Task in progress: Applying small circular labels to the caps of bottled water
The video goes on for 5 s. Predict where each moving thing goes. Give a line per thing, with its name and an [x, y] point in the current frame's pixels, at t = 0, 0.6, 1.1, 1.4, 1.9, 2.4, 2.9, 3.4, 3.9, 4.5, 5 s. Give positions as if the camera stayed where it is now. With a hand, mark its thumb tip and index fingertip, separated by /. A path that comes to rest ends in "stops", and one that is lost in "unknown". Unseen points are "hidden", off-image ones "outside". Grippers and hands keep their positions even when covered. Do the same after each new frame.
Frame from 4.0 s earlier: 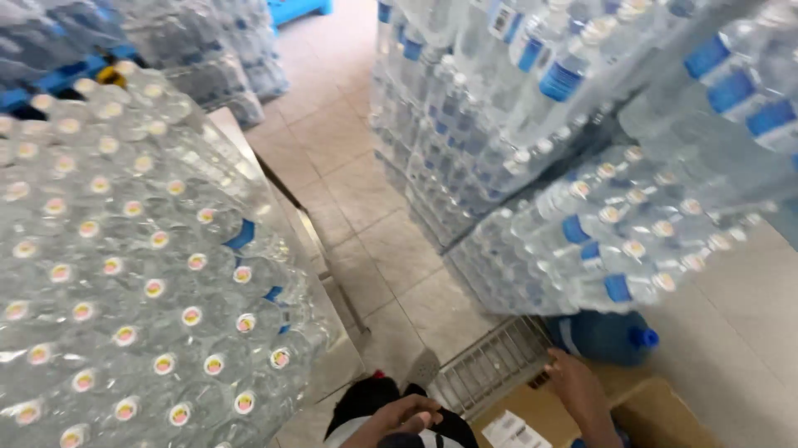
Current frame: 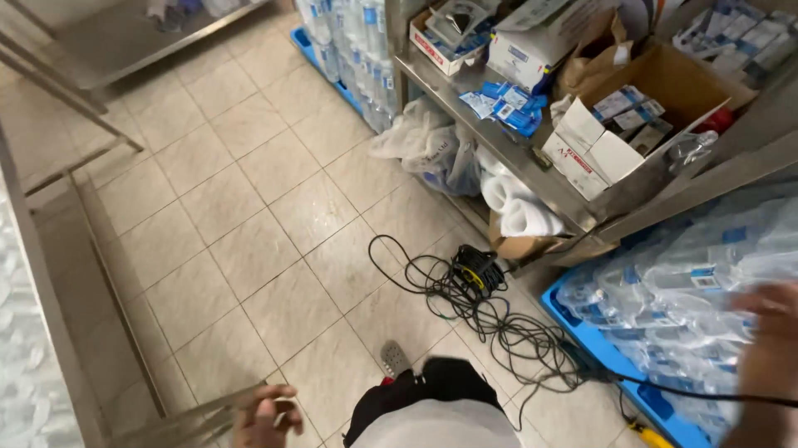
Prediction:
bunch of clear printed cap seals: hidden hidden [441, 32] [443, 24] [418, 8] [379, 27] [371, 50] [372, 45] [374, 46] [385, 20] [389, 26]
left hand: [268, 427]/[278, 398] [324, 88]/[330, 91] [320, 55]/[327, 58] [332, 8]/[339, 14] outside [374, 1]/[376, 10] [365, 23]/[368, 30] [365, 19]/[367, 25] [368, 20]/[370, 26] outside/[383, 8] [382, 0]/[388, 11]

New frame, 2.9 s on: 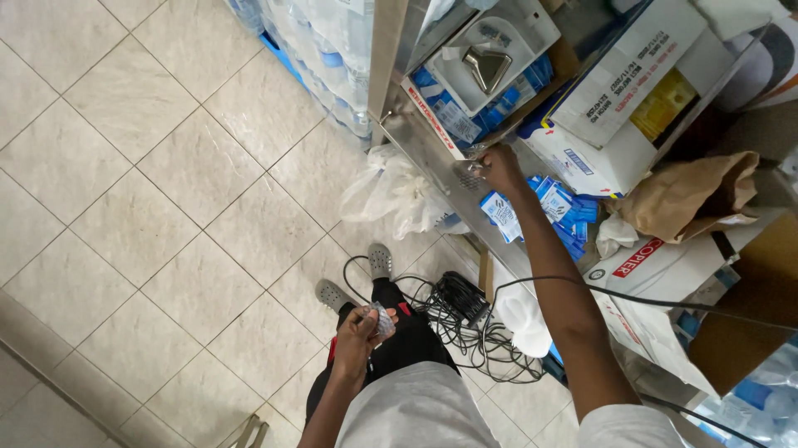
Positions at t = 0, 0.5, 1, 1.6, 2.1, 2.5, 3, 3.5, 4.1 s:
bunch of clear printed cap seals: [383, 321] [384, 318] [387, 319] [401, 263] [408, 266] [412, 291] [279, 417] outside outside
left hand: [374, 310]/[379, 311] [375, 308]/[379, 310] [380, 306]/[383, 308] [395, 261]/[400, 253] [399, 248]/[406, 244] [397, 269]/[406, 269] [247, 426]/[264, 408] outside outside
right hand: [471, 174]/[478, 167] [474, 185]/[476, 175] [463, 190]/[467, 185] [396, 265]/[403, 236] [426, 248]/[431, 222] [501, 162]/[515, 157] [386, 187]/[397, 183] outside outside

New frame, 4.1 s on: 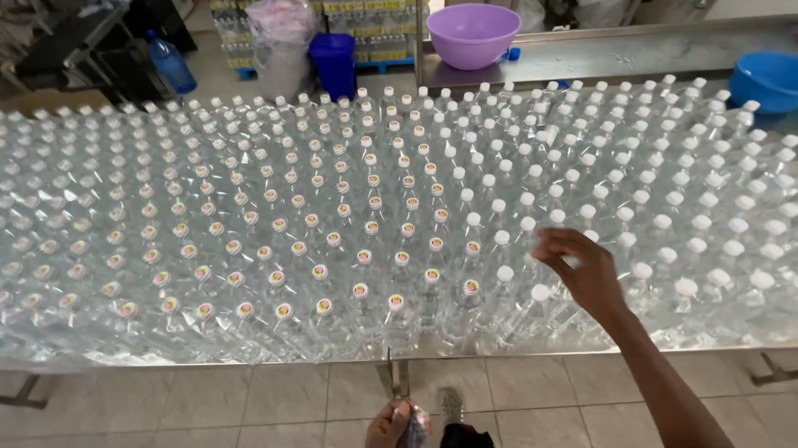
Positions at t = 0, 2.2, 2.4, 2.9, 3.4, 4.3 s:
bunch of clear printed cap seals: [418, 426] [346, 314] [342, 314] [339, 314] stops
clear plastic cap seal: [541, 244] [438, 168] [440, 168] [440, 165] [435, 170] [434, 172]
left hand: [406, 405]/[413, 415] [335, 299]/[344, 305] [331, 299]/[340, 306] [328, 297]/[338, 306] stops
right hand: [536, 260]/[534, 253] [440, 172]/[434, 164] [439, 170]/[439, 164] [440, 161]/[444, 164] [432, 167]/[438, 171] [433, 175]/[430, 168]

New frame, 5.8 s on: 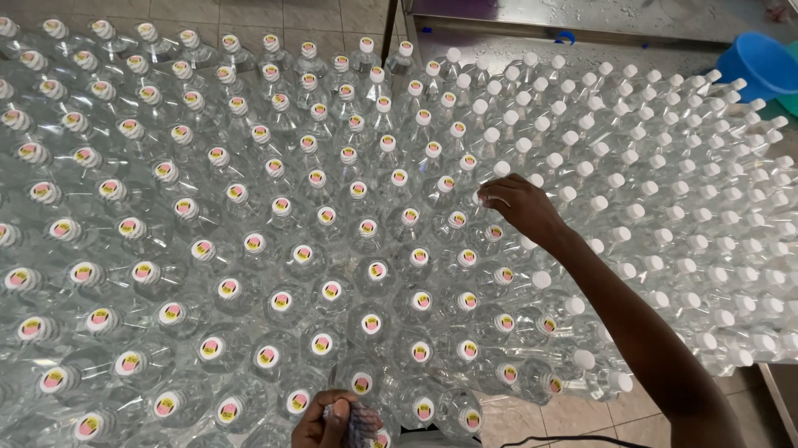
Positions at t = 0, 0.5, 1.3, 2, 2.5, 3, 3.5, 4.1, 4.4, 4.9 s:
bunch of clear printed cap seals: [362, 422] [368, 420] [370, 414] [385, 357] [390, 349] [384, 356] [367, 363] [372, 363] [367, 358] [377, 349]
clear plastic cap seal: hidden hidden hidden hidden [414, 327] [409, 282] [403, 168] [404, 178] hidden hidden
left hand: [343, 397]/[356, 401] [348, 395]/[361, 397] [348, 388]/[363, 388] [369, 353]/[370, 336] [383, 343]/[385, 333] [377, 347]/[381, 328] [357, 353]/[359, 338] [363, 351]/[368, 335] [359, 342]/[366, 338] [380, 330]/[381, 335]
right hand: [485, 202]/[480, 199] [476, 206]/[470, 190] [481, 213]/[465, 195] [476, 209]/[462, 194] [421, 331]/[410, 299] [417, 279]/[416, 258] [407, 162]/[398, 161] [404, 185]/[403, 180] [394, 206]/[393, 191] [401, 321]/[399, 295]

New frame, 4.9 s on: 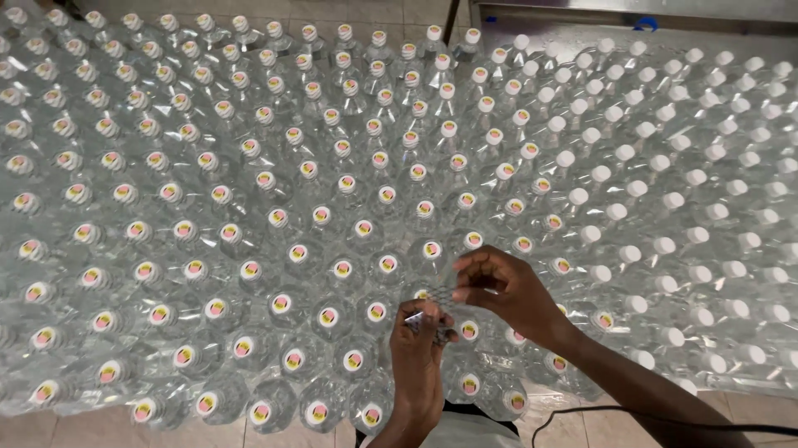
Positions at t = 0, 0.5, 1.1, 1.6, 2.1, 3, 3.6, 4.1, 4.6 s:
bunch of clear printed cap seals: [428, 324] [424, 328] [402, 336] [411, 333] [429, 312] [420, 333] [413, 338] stops
clear plastic cap seal: [446, 294] [488, 196] [496, 163] [496, 167] hidden hidden hidden hidden hidden
clear plastic cap seal: hidden hidden hidden hidden [452, 253] [548, 143] [539, 142] [524, 144] [522, 143]
left hand: [432, 306]/[432, 312] [416, 310]/[420, 302] [396, 335]/[391, 312] [412, 332]/[409, 309] [440, 303]/[439, 300] [420, 321]/[425, 316] [413, 324]/[419, 320] stops
right hand: [453, 298]/[452, 273] [494, 201]/[495, 186] [498, 167]/[496, 161] [501, 180]/[489, 166] [459, 259]/[450, 235] [545, 138]/[544, 145] [538, 131]/[537, 140] [526, 132]/[526, 142] [523, 133]/[526, 143]

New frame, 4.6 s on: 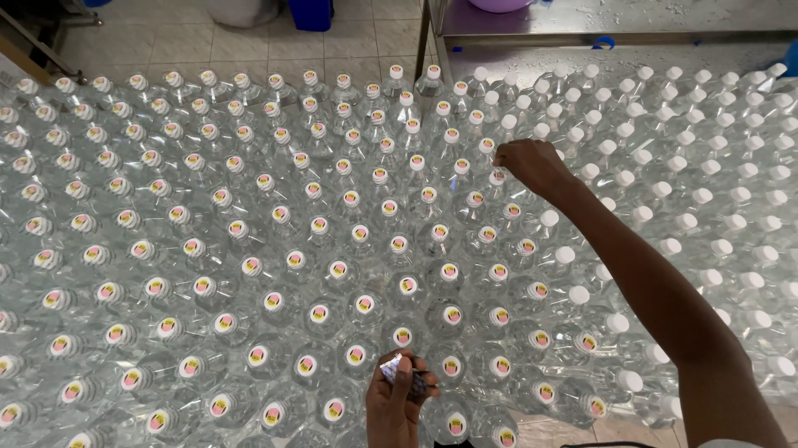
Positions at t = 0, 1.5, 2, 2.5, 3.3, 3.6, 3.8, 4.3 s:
bunch of clear printed cap seals: [404, 375] [409, 357] [410, 349] [433, 370] [431, 387] [446, 379] [441, 373] [406, 397]
clear plastic cap seal: hidden hidden hidden hidden hidden [453, 344] [451, 302] [454, 162]
left hand: [403, 359]/[409, 353] [408, 359]/[406, 338] [413, 355]/[403, 340] [392, 404]/[412, 346] [419, 363]/[443, 377] [434, 357]/[469, 364] [426, 354]/[463, 342] [390, 385]/[423, 362]
right hand: [498, 159]/[501, 168] [491, 191]/[483, 167] [427, 348]/[428, 328] [436, 389]/[438, 382] [431, 379]/[422, 358] [451, 348]/[439, 330] [458, 296]/[441, 278] [455, 156]/[443, 157]

